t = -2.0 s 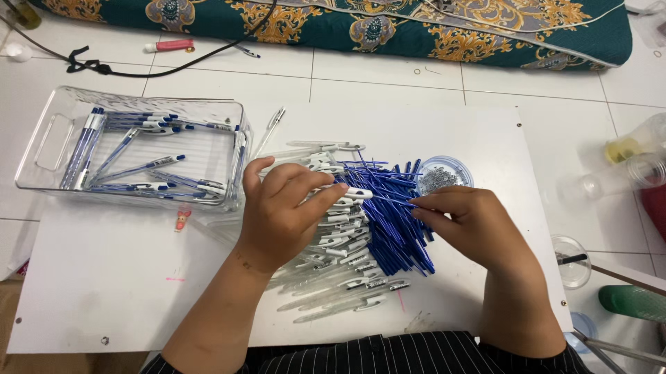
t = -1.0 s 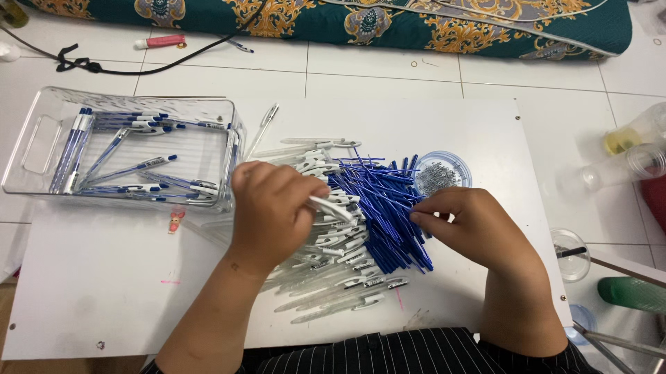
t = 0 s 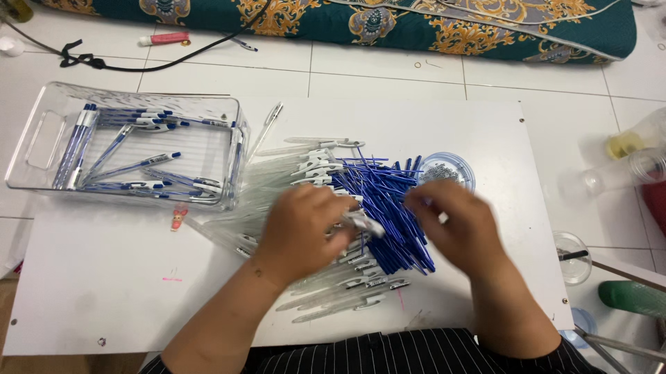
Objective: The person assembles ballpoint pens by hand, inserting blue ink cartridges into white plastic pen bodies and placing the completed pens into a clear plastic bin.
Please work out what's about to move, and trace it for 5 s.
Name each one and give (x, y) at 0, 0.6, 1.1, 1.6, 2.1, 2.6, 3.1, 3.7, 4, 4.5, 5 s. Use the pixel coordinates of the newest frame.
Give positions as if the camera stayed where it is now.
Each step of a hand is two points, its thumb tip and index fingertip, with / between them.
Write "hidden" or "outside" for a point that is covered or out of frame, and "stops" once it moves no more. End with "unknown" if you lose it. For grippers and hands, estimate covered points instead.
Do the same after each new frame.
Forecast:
clear pen with white clip: (349, 217) (306, 186) hidden hidden hidden hidden hidden hidden hidden hidden hidden
clear pen with white clip: (135, 165) (135, 165) (135, 165) (145, 153) (388, 205) (366, 205) (352, 198) (342, 195) (351, 199) (334, 182) (309, 165)
blue ink cartridge: hidden hidden hidden hidden hidden hidden (406, 192) (401, 218) hidden hidden hidden
blue ink cartridge: hidden hidden hidden hidden hidden hidden hidden hidden (387, 216) (397, 192) (432, 183)
left hand: (354, 229)/(356, 208) (323, 196)/(309, 178) (216, 150)/(217, 132) (141, 163)/(157, 160) (363, 202)/(385, 170) (361, 212)/(374, 198) (347, 205)/(362, 192) (338, 196)/(357, 191) (348, 198)/(363, 203) (325, 183)/(344, 178) (308, 174)/(318, 161)
right hand: (410, 203)/(405, 192) (455, 178)/(453, 168) (461, 169)/(461, 170) (444, 175)/(444, 175) (422, 194)/(423, 166) (407, 196)/(399, 194) (445, 182)/(430, 209) (395, 219)/(398, 210) (389, 217)/(380, 211) (420, 196)/(419, 192) (474, 192)/(462, 193)

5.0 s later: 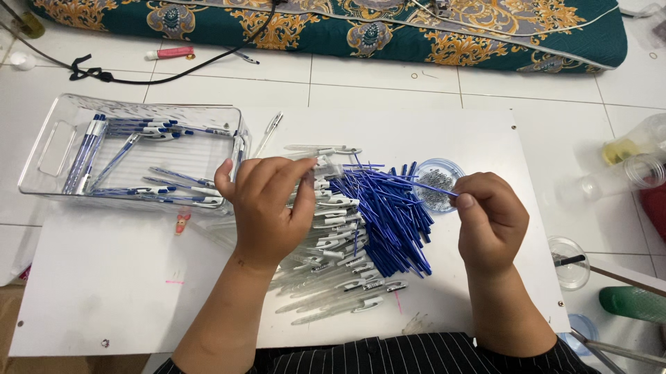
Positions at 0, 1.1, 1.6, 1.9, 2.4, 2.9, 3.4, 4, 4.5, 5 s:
clear pen with white clip: (307, 169) (352, 212) (347, 215) (306, 181) (295, 199) hidden hidden hidden hidden hidden
clear pen with white clip: (185, 177) (185, 177) (185, 177) (185, 177) (185, 177) (185, 177) (191, 166) (380, 190) (372, 195) (361, 190)
left hand: (306, 178)/(315, 165) (358, 216)/(370, 218) (360, 218)/(369, 218) (301, 191)/(315, 178) (301, 218)/(306, 206) (251, 179)/(257, 176) (174, 166)/(185, 167) (358, 202)/(368, 187) (356, 207)/(364, 198) (344, 198)/(352, 190)
right hand: (464, 194)/(454, 196) (387, 216)/(358, 219) (388, 214)/(359, 227) (433, 184)/(422, 177) (446, 178)/(442, 168) (442, 181)/(444, 174) (443, 179)/(442, 175) (421, 196)/(421, 183) (417, 188)/(411, 185) (452, 169)/(439, 193)

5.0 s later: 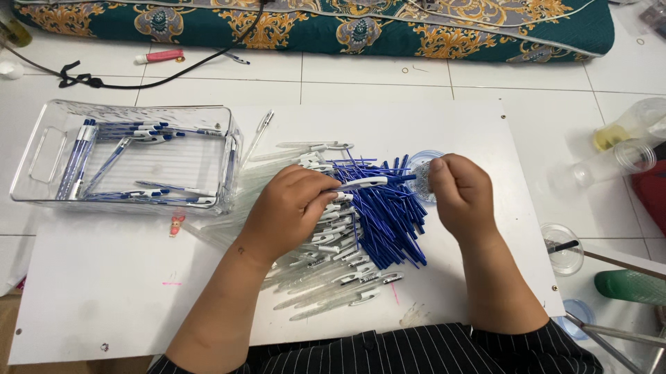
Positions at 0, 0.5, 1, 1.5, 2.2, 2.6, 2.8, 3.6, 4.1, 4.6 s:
clear pen with white clip: (349, 185) (352, 187) (333, 176) (341, 186) (326, 181) (287, 181) (247, 176) (318, 201) (350, 213) (315, 197)
blue ink cartridge: hidden hidden (393, 167) (389, 188) (379, 182) (378, 181) (375, 181) (385, 223) hidden hidden
left hand: (335, 194)/(342, 185) (337, 196)/(344, 186) (323, 181)/(330, 173) (330, 184)/(339, 183) (304, 171)/(318, 174) (270, 181)/(282, 172) (243, 181)/(256, 173) (314, 213)/(317, 198) (348, 209)/(350, 219) (300, 207)/(309, 193)
right hand: (440, 161)/(428, 185) (406, 178)/(398, 173) (428, 169)/(425, 161) (401, 178)/(382, 189) (396, 181)/(391, 191) (403, 181)/(398, 191) (401, 178)/(395, 188) (390, 226)/(394, 216) (399, 183)/(370, 212) (417, 176)/(411, 176)

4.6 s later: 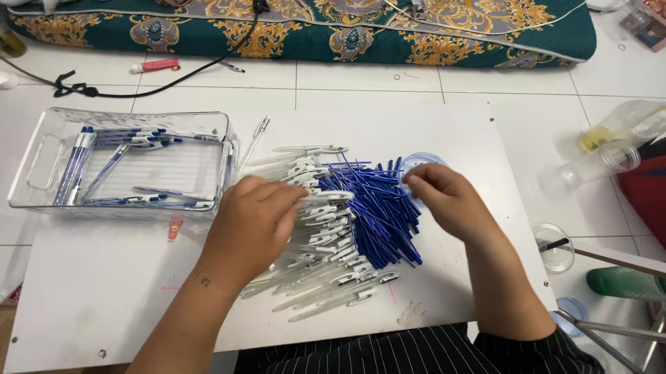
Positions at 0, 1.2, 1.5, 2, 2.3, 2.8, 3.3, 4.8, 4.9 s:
clear pen with white clip: hidden (183, 155) (168, 133) (338, 170) (350, 181) (343, 191) (341, 189) stops
left hand: (297, 208)/(306, 195) (181, 156)/(189, 152) (171, 140)/(170, 133) (329, 179)/(330, 164) (344, 189)/(346, 176) (339, 199)/(343, 186) (337, 196)/(339, 181) stops
right hand: (411, 177)/(404, 177) (415, 180)/(414, 171) (417, 180)/(415, 171) (398, 165)/(389, 152) (399, 178)/(393, 169) (409, 178)/(392, 198) (396, 182)/(388, 186) (390, 188)/(384, 180) (393, 191)/(387, 180)

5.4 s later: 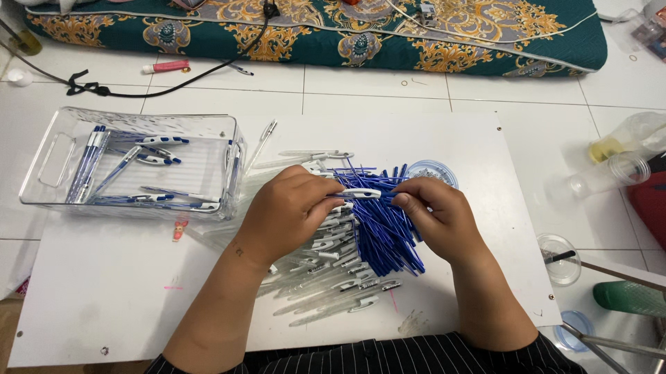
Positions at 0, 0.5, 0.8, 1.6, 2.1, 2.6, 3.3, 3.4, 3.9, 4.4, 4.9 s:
clear pen with white clip: (343, 193) (345, 194) (337, 189) (338, 196) (296, 191) (316, 205) (363, 210) (360, 209) (293, 207) hidden hidden
blue ink cartridge: hidden hidden (389, 189) (383, 203) (392, 194) (392, 232) hidden hidden hidden hidden hidden
left hand: (339, 201)/(344, 190) (340, 200)/(344, 191) (333, 197)/(338, 187) (327, 198)/(338, 197) (290, 199)/(296, 190) (310, 210)/(317, 200) (358, 210)/(361, 220) (354, 209)/(357, 219) (295, 216)/(297, 203) (278, 212)/(283, 201) (140, 168)/(152, 147)
right hand: (399, 191)/(393, 187) (396, 199)/(391, 192) (404, 194)/(403, 190) (383, 206)/(380, 203) (414, 196)/(410, 190) (400, 238)/(401, 226) (398, 202)/(379, 213) (396, 206)/(382, 210) (436, 177)/(438, 167) (433, 191)/(432, 178) (435, 187)/(432, 176)

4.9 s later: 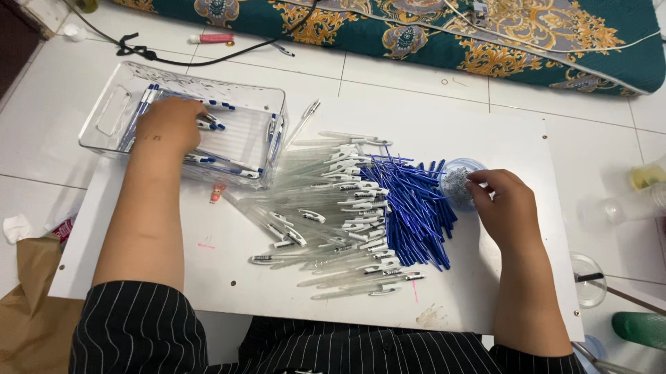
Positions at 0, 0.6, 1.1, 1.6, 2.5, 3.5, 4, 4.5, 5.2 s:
clear pen with white clip: hidden (205, 136) (370, 162) (397, 188) (389, 190) (385, 185) (386, 185) (380, 181) (376, 191)
blue ink cartridge: hidden hidden hidden hidden hidden hidden hidden (427, 172) (418, 223)
left hand: (190, 128)/(202, 110) (218, 139)/(222, 133) (375, 163)/(393, 156) (397, 202)/(419, 185) (390, 202)/(422, 178) (383, 192)/(416, 171) (383, 194)/(415, 173) (379, 188)/(410, 167) (371, 194)/(399, 182)
right hand: (474, 186)/(472, 174) (467, 187)/(466, 177) (455, 175)/(454, 159) (437, 184)/(435, 173) (437, 171)/(429, 194) (438, 174)/(430, 170) (435, 179)/(426, 171) (461, 172)/(455, 164) (418, 231)/(411, 217)

